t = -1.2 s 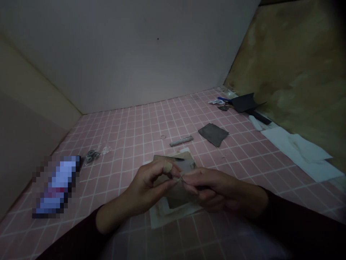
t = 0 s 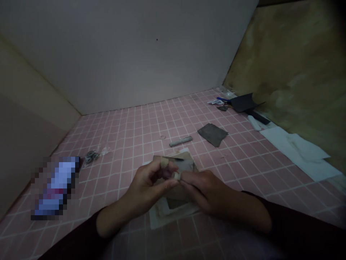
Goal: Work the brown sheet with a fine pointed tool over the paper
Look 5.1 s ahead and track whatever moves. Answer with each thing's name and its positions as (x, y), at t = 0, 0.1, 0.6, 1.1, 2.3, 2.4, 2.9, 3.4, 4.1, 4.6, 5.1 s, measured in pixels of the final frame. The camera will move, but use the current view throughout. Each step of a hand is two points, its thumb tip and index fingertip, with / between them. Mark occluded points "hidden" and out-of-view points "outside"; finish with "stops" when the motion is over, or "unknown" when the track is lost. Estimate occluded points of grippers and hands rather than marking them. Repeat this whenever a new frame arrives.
left hand: (177, 182)/(176, 172) (178, 181)/(175, 171) (175, 184)/(178, 174) (176, 179)/(177, 171) (177, 185)/(177, 179) (176, 184)/(177, 178) (176, 183)/(177, 180) (176, 181)/(174, 177) stops
right hand: (183, 186)/(190, 195) (183, 186)/(189, 194) (183, 183)/(196, 195) (185, 182)/(180, 185) (182, 183)/(194, 195) (180, 185)/(193, 199) (183, 179)/(193, 189) (181, 185)/(190, 196) (181, 180)/(194, 194) (181, 179)/(192, 192) (180, 182)/(193, 196)

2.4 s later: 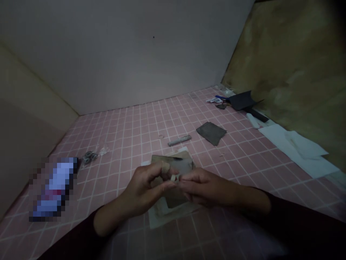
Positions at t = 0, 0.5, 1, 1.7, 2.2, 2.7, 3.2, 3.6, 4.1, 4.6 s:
right hand: (179, 185)/(192, 198) (182, 178)/(192, 188) (180, 185)/(189, 195) (180, 180)/(193, 193) (180, 179)/(191, 192) (179, 181)/(192, 195) (180, 178)/(190, 190) (180, 181)/(194, 194) (179, 180)/(191, 193) (179, 181)/(193, 196)

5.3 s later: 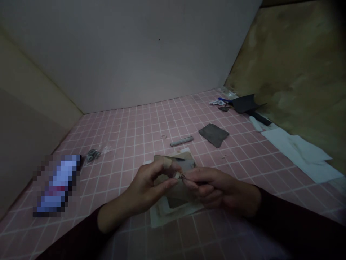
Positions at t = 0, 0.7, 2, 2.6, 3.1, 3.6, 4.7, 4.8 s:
left hand: (176, 181)/(179, 174) (177, 176)/(175, 170) (175, 184)/(178, 180) (176, 177)/(176, 174) (175, 182)/(180, 182) (176, 177)/(177, 174) stops
right hand: (185, 178)/(195, 187) (183, 183)/(187, 192) (187, 180)/(198, 188) (183, 183)/(185, 191) (188, 179)/(199, 187) (185, 184)/(187, 191) (182, 182)/(186, 191) (181, 178)/(192, 192)

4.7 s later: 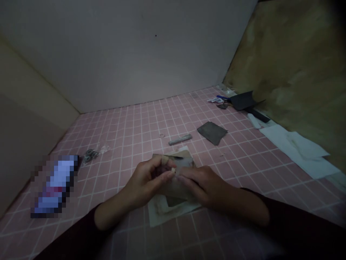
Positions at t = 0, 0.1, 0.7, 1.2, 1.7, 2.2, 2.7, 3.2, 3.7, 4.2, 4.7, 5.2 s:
small beige piece: (174, 170) (173, 171) (175, 175) (174, 177) (172, 171) (173, 170) (172, 170) (177, 179) (173, 172) (173, 174) (166, 163) (169, 173)
thin pointed metal tool: (180, 174) (181, 172) (181, 177) (185, 178) (180, 173) (180, 175) (181, 173) (187, 181) (179, 177) (183, 176) (176, 170) (178, 174)
left hand: (173, 174)/(173, 171) (174, 175)/(174, 172) (174, 179)/(176, 174) (173, 179)/(175, 177) (173, 176)/(174, 170) (175, 175)/(174, 171) (175, 175)/(174, 169) (173, 184)/(176, 184) (175, 177)/(174, 172) (171, 180)/(175, 174) (169, 169)/(168, 163) (169, 177)/(173, 171)
right hand: (180, 180)/(184, 190) (179, 176)/(190, 190) (180, 182)/(188, 193) (182, 175)/(193, 185) (183, 181)/(183, 188) (182, 181)/(179, 186) (185, 180)/(181, 179) (183, 179)/(194, 188) (183, 184)/(187, 192) (182, 176)/(192, 184) (178, 175)/(188, 185) (179, 173)/(192, 185)

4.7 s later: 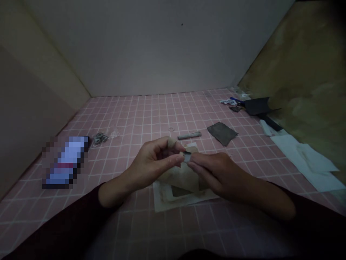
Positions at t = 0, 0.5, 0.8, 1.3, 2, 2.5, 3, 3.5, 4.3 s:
small beige piece: (182, 154) (183, 163) (184, 161) (186, 164) (185, 162) (184, 162) (185, 163) (187, 164) (186, 167)
thin pointed metal tool: (189, 162) (192, 165) (189, 166) (194, 166) (190, 168) (190, 170) (193, 168) (192, 167) (193, 170)
left hand: (185, 159)/(183, 154) (184, 166)/(187, 162) (186, 164)/(185, 160) (184, 168)/(189, 158) (186, 167)/(187, 157) (185, 167)/(186, 159) (185, 168)/(187, 158) (188, 169)/(187, 159) (189, 173)/(192, 162)
right hand: (192, 167)/(200, 177) (192, 165)/(204, 177) (190, 173)/(195, 181) (194, 168)/(205, 176) (190, 165)/(199, 179) (190, 169)/(201, 184) (192, 166)/(201, 177) (189, 172)/(197, 185) (191, 167)/(206, 184)

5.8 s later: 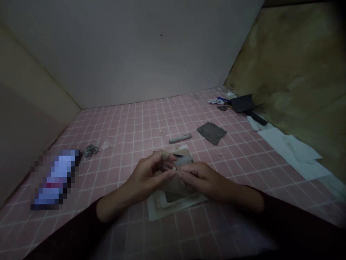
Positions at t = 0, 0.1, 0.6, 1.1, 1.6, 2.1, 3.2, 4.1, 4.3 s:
right hand: (178, 174)/(188, 187) (179, 170)/(190, 182) (178, 176)/(191, 188) (180, 171)/(190, 182) (178, 175)/(190, 187) (180, 171)/(190, 182) (181, 171)/(191, 181) stops

